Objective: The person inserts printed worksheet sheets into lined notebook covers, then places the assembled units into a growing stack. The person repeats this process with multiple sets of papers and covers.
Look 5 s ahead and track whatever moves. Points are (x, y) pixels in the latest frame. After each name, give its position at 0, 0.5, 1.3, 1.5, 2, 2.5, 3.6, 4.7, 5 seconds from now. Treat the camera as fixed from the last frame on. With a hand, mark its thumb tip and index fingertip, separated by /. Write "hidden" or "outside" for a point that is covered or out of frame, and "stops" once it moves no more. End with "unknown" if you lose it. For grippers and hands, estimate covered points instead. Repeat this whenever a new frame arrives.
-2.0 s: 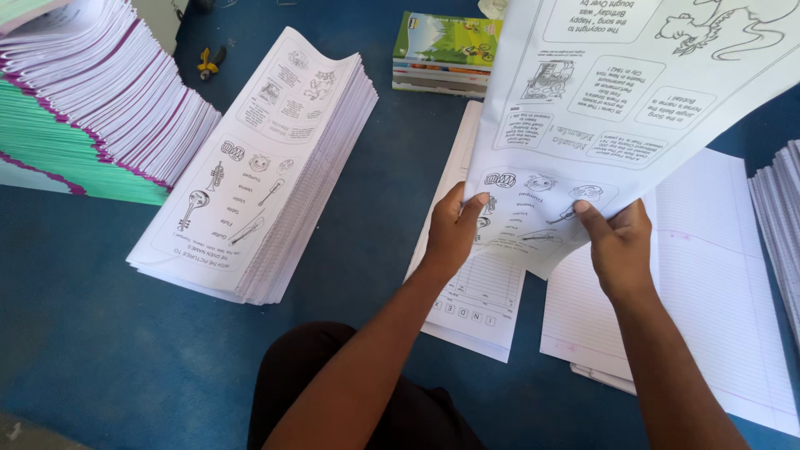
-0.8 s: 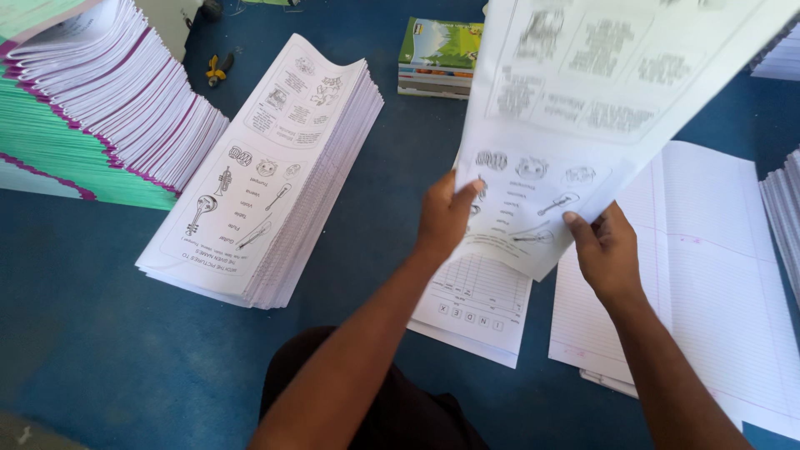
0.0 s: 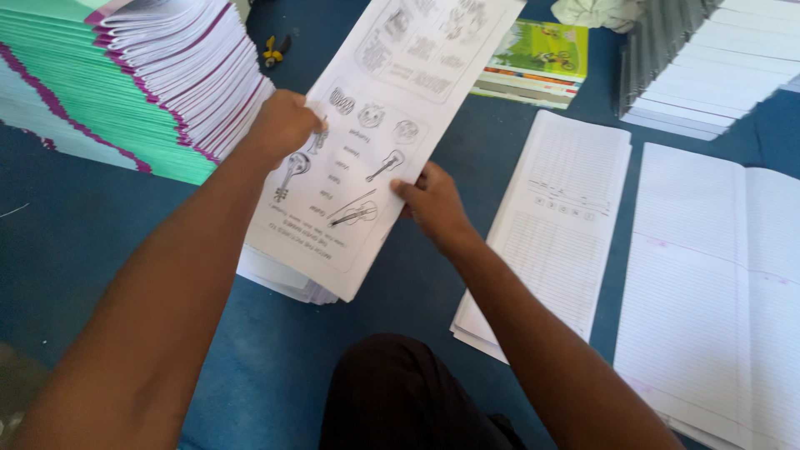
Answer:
assembled booklet with illustrated worksheet cover: (378, 129) (333, 154) stops
left hand: (323, 124)/(313, 111) (279, 154)/(268, 146) (264, 140)/(265, 138) (262, 145)/(262, 143) (294, 141)/(286, 128) (470, 202)/(469, 196) (541, 304)/(526, 295) (559, 308)/(544, 349) (510, 314)/(515, 314)
right hand: (394, 180)/(395, 167) (341, 192)/(344, 181) (349, 189)/(360, 170) (352, 192)/(367, 177) (367, 192)/(390, 178) (518, 245)/(525, 234) (579, 342)/(579, 336) (590, 314)/(580, 306) (590, 312)/(579, 303)

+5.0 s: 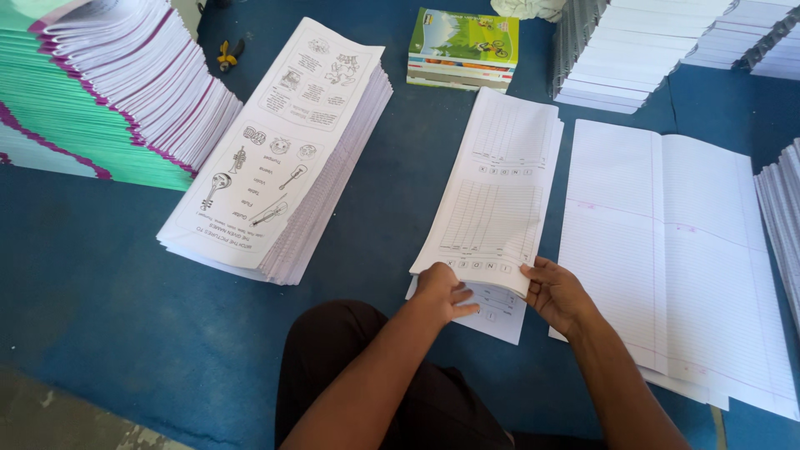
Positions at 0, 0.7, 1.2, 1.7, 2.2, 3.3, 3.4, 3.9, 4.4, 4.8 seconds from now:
bunch of folded printed index sheets: (495, 188) (491, 190) (494, 187) (493, 189) (495, 194) (474, 205) (473, 205) (479, 200) (466, 202) (465, 198)
left hand: (452, 274)/(459, 276) (450, 261)/(441, 259) (448, 243)/(435, 263) (426, 233)/(446, 250) (449, 240)/(434, 247) (392, 207)/(384, 204) (387, 209)/(378, 205) (378, 209)/(370, 203) (364, 211)/(355, 208) (364, 217)/(353, 214)
right hand: (521, 265)/(515, 259) (507, 313)/(516, 268) (500, 296)/(494, 258) (458, 276)/(465, 233) (534, 239)/(546, 209) (539, 281)/(533, 273) (535, 285)/(532, 274) (529, 294)/(531, 285) (504, 302)/(508, 298) (497, 299)/(490, 305)

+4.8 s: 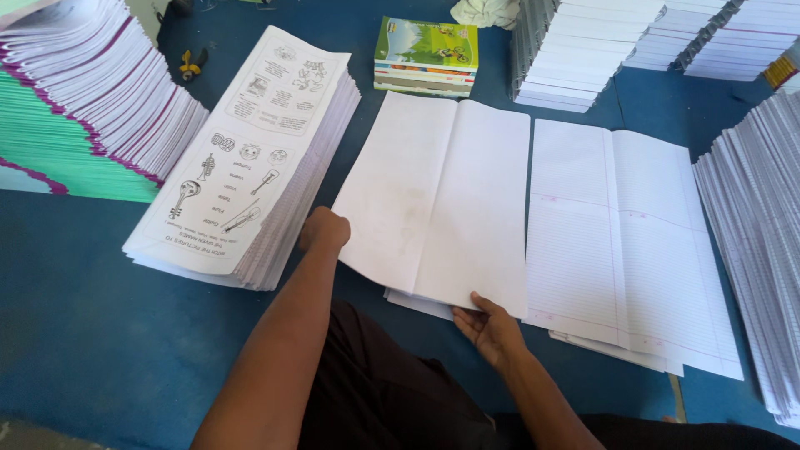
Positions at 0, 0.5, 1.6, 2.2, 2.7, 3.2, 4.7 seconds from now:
left hand: (339, 221)/(329, 220) (339, 228)/(326, 224) (453, 248)/(440, 236) (472, 251)/(461, 243) (489, 263)/(476, 262) (536, 283)/(516, 254) (540, 279)/(534, 268)
right hand: (473, 293)/(468, 300) (493, 299)/(496, 308) (547, 327)/(548, 298) (545, 314)/(546, 310) (565, 297)/(567, 293) (571, 289)/(570, 281) outside

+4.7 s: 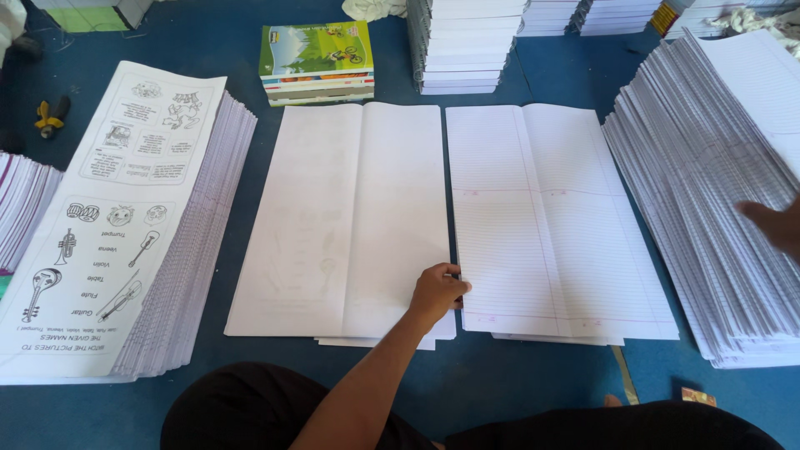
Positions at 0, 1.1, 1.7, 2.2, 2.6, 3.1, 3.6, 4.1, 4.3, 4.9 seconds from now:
large lined paper sheet: (545, 215) (547, 216) (535, 218) (508, 213) (510, 214) (515, 217) (519, 218) (520, 218) (518, 219) (547, 213)
folded bundle of lined pages: (769, 106) (754, 110) (715, 134) (594, 190) (586, 213) (589, 220) (592, 222) (592, 223) (590, 223) (601, 225)
left hand: (468, 285)/(463, 273) (470, 282)/(464, 275) (449, 271)/(446, 255) (444, 270)/(441, 259) (444, 270)/(442, 260) (452, 263)/(452, 264) (460, 255)/(457, 260) (469, 250)/(466, 253) (491, 251)/(489, 252) (584, 264)/(577, 252)
right hand: (717, 227)/(765, 221) (720, 238)/(749, 230) (726, 128)/(753, 103) (632, 202)/(648, 188) (620, 231)/(630, 221) (622, 235)/(632, 228) (627, 240)/(634, 231) (626, 244)/(633, 239) stops

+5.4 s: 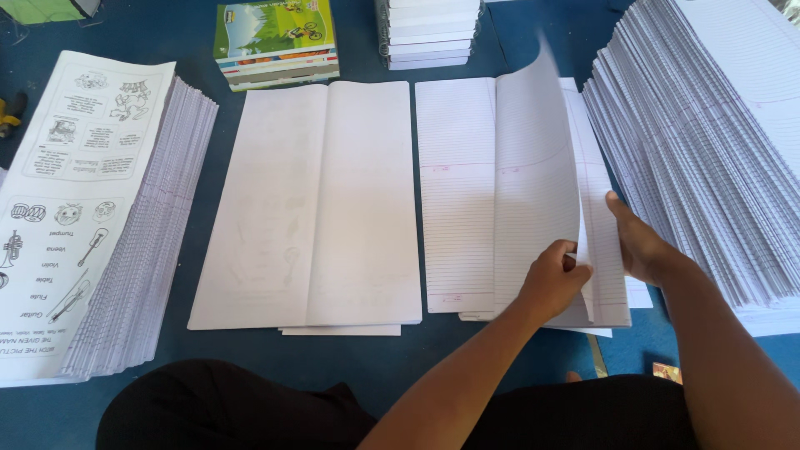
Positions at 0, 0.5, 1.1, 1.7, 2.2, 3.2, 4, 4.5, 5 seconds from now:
large lined paper sheet: (540, 194) (551, 199) (556, 198) (555, 203) (553, 201) (467, 172) (375, 205) (374, 214) (374, 216)
folded bundle of lined pages: (598, 212) (558, 204) (560, 202) (559, 206) (557, 204) (468, 175) (377, 207) (376, 216) (376, 218)
illustrated worksheet sheet with blank back: (316, 201) (316, 201) (316, 201) (316, 201) (316, 201) (316, 201) (316, 201) (299, 212) (301, 213)
left hand: (590, 268)/(578, 253) (572, 266)/(568, 270) (492, 248)/(495, 252) (512, 261)/(507, 265) (507, 265)/(501, 268) (296, 244)/(293, 247) (209, 284)/(197, 278) (221, 291)/(197, 280) (214, 277)/(188, 273)
right hand: (608, 201)/(600, 221) (585, 239)/(589, 239) (587, 230)/(599, 236) (579, 234)/(607, 248) (584, 232)/(600, 239) (496, 212)/(500, 207) (403, 247)/(409, 241) (400, 258)/(408, 252) (401, 258)/(408, 252)

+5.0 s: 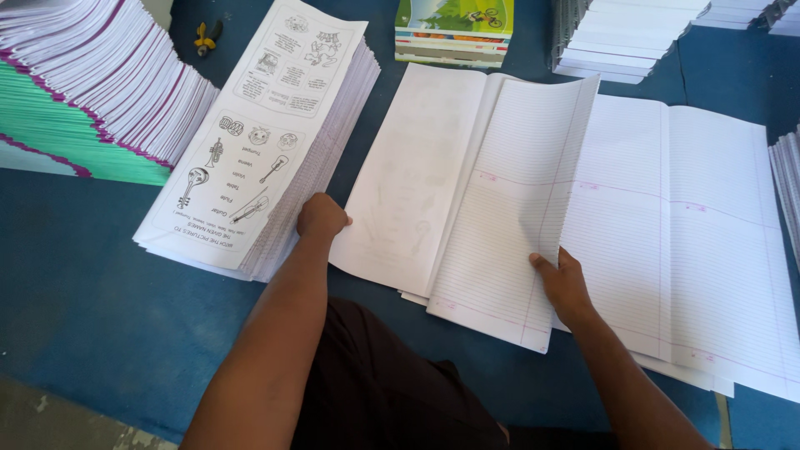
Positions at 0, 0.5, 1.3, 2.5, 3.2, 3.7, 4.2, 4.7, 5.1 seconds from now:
large lined paper sheet: (516, 206) (515, 206) (510, 184) (503, 194) (518, 270) (519, 281) hidden hidden hidden
folded bundle of lined pages: (518, 209) (517, 208) (512, 187) (505, 196) (522, 273) (522, 285) hidden hidden hidden
illustrated worksheet sheet with blank back: (431, 184) (428, 182) (427, 178) (442, 167) (509, 160) (513, 183) (505, 196) (503, 196) (510, 195)
left hand: (351, 220)/(329, 209) (339, 211)/(332, 208) (370, 210)/(354, 206) (413, 197)/(402, 203) (506, 225)/(495, 234) (521, 230)/(498, 245) (511, 223)/(513, 250) (447, 225)/(439, 222) (470, 225)/(468, 229)
right hand: (534, 255)/(537, 251) (533, 256)/(536, 251) (533, 227)/(535, 223) (528, 231)/(531, 229) (530, 232)/(532, 230) (538, 226)/(535, 228) (540, 226)/(528, 228) (531, 243)/(529, 237) (533, 242)/(531, 236)

